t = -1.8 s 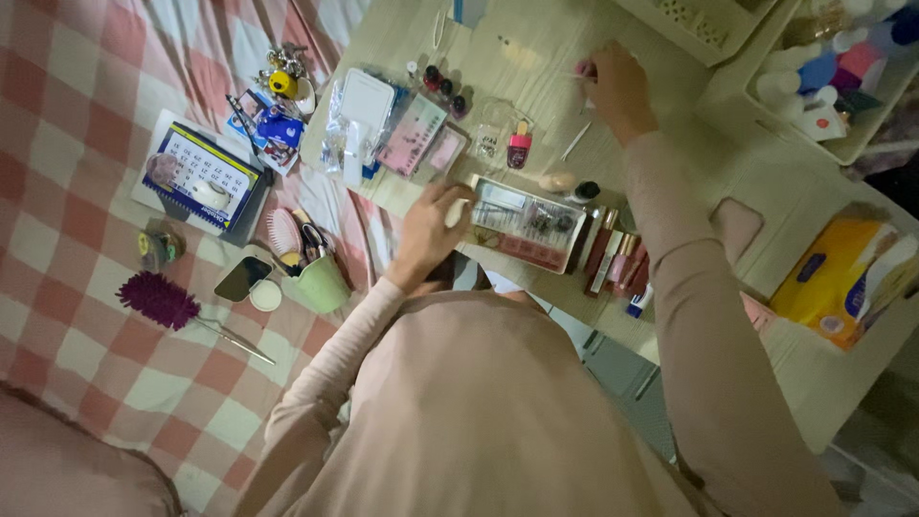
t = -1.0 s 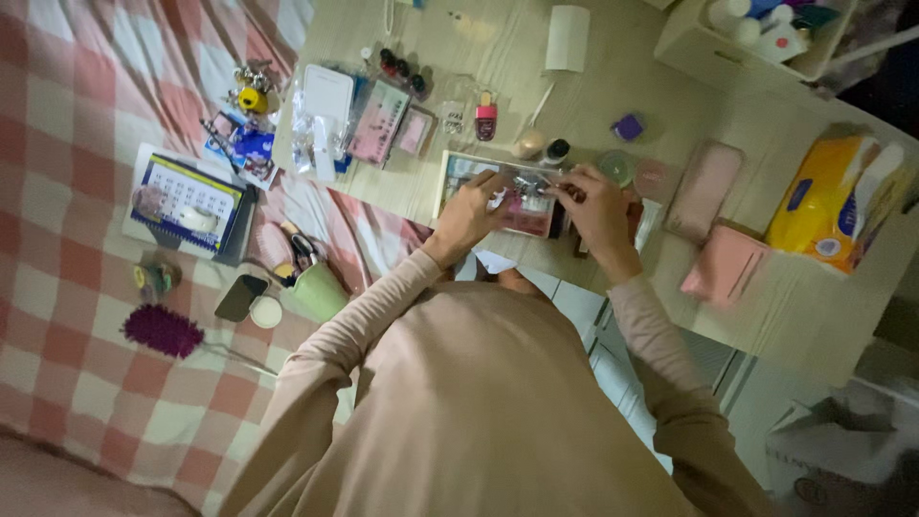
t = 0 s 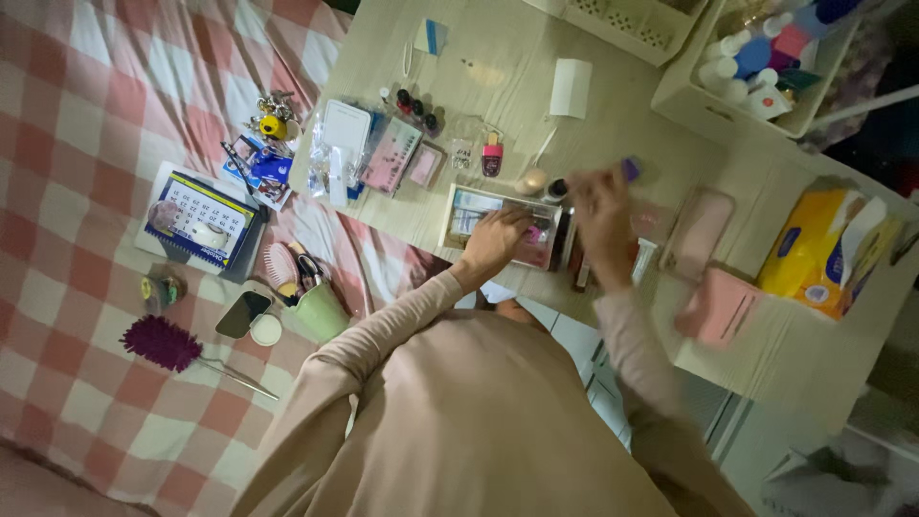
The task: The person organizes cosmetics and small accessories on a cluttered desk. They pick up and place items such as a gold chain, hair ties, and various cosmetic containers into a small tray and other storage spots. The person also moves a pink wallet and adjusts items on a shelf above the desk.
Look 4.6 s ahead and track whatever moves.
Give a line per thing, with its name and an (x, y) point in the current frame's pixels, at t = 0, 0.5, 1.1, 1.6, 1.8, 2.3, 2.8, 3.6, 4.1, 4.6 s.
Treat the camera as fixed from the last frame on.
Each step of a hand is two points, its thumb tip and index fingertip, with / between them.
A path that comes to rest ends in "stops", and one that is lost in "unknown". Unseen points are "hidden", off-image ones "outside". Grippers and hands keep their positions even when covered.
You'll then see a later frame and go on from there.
metal eyelash curler: (462, 149) (462, 149) (462, 149) (462, 149) (462, 149) (462, 149) (462, 149) (447, 147) (521, 142) (532, 195)
thin white applicator stick: (546, 142) (536, 144) (549, 117) (515, 188) (515, 181) hidden hidden hidden hidden hidden
left hand: (524, 235)/(531, 217) (461, 210)/(458, 202) (458, 109)/(460, 106) (461, 105)/(455, 89) (458, 96)/(456, 82) (452, 97)/(452, 89) (459, 101)/(454, 87) (462, 92)/(453, 76) (463, 59)/(456, 46) (505, 181)/(500, 167)
right hand: (566, 183)/(570, 179) (544, 148)/(545, 139) (555, 121)/(560, 115) (537, 198)/(527, 193) (528, 197)/(528, 192) (485, 107)/(490, 98) (500, 75)/(508, 73) (443, 141)/(464, 119) (510, 132)/(522, 125) (545, 210)/(560, 188)

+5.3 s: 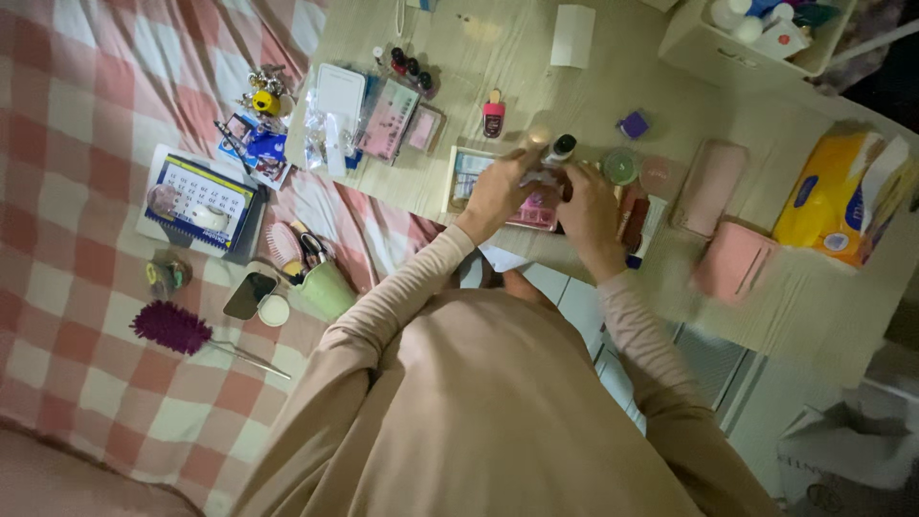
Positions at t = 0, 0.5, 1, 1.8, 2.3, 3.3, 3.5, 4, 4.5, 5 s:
metal tweezers: (399, 17) (399, 17) (399, 17) (399, 17) (399, 17) (399, 17) (399, 17) (399, 17) (399, 17) outside
clear plastic packet with white card: (335, 109) (335, 109) (335, 109) (335, 109) (335, 109) (342, 107) (343, 104) (337, 70) (337, 63) (333, 73)
left hand: (539, 186)/(543, 150) (536, 195)/(539, 180) (443, 203)/(434, 190) (436, 193)/(431, 181) (434, 193)/(427, 177) (368, 151)/(311, 114) (369, 146)/(306, 105) (335, 114)/(280, 97) (351, 52)/(292, 22) outside
right hand: (562, 197)/(559, 167) (559, 187)/(556, 171) (443, 149)/(456, 91) (457, 115)/(494, 59) (474, 113)/(500, 78) (482, 88)/(492, 66) (489, 77)/(500, 50) outside (428, 3)/outside outside

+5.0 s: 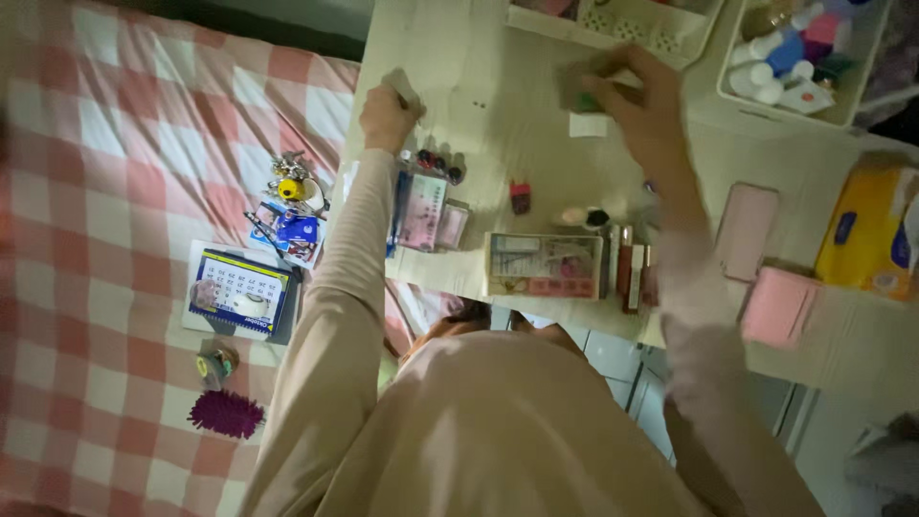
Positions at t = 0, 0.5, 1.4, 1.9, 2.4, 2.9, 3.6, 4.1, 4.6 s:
white card of eyelid tape strips: (587, 122) (587, 122) (587, 122) (587, 122) (587, 122) (587, 122) (626, 126) (631, 261) (580, 285)
small square mirror: (582, 89) (552, 285) (578, 306) (569, 313) stops
metal tweezers: (435, 104) (430, 73) (531, 279) hidden hidden hidden hidden hidden hidden
left hand: (421, 104)/(400, 97) (437, 85)/(419, 81) (543, 289)/(537, 278) (550, 298)/(552, 280) (551, 315)/(557, 290) (570, 320)/(576, 299) (562, 305)/(565, 283) (609, 264)/(600, 255) (525, 294)/(518, 277)
right hand: (592, 80)/(597, 67) (559, 279)/(560, 268) (552, 279)/(559, 267) (596, 286)/(593, 278) (591, 269)/(586, 264) (603, 156)/(591, 120) (633, 131)/(634, 116) (626, 262)/(629, 240) (593, 286)/(618, 271)

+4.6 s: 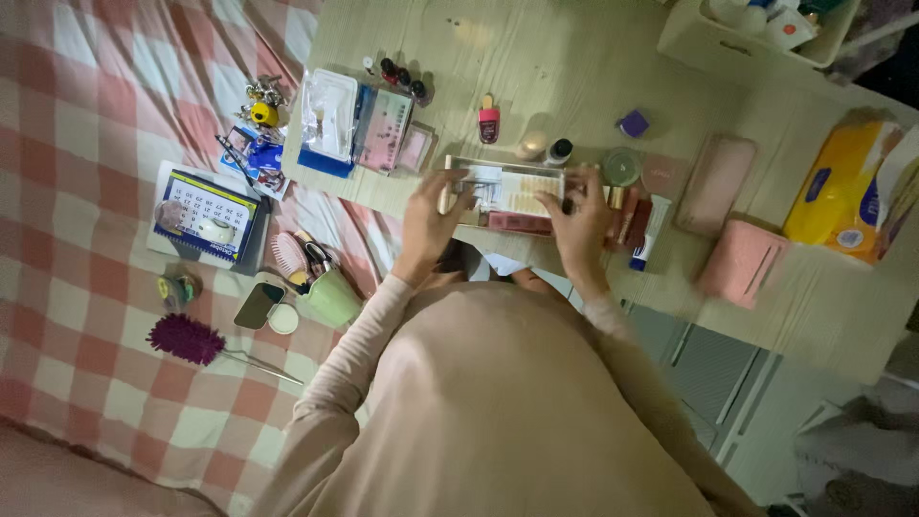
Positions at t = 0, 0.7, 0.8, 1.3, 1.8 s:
white card of eyelid tape strips: (523, 191) (495, 180) (501, 188) (493, 187) (493, 187)
small purple cube container: (632, 124) (632, 124) (632, 124) (632, 124) (580, 113)
left hand: (467, 197)/(460, 179) (507, 242)/(511, 185) (502, 236)/(500, 174) (498, 239)/(497, 174) (493, 243)/(500, 181)
right hand: (536, 194)/(562, 178) (519, 213)/(517, 178) (510, 219)/(515, 180) (500, 212)/(505, 180) (571, 123)/(586, 100)

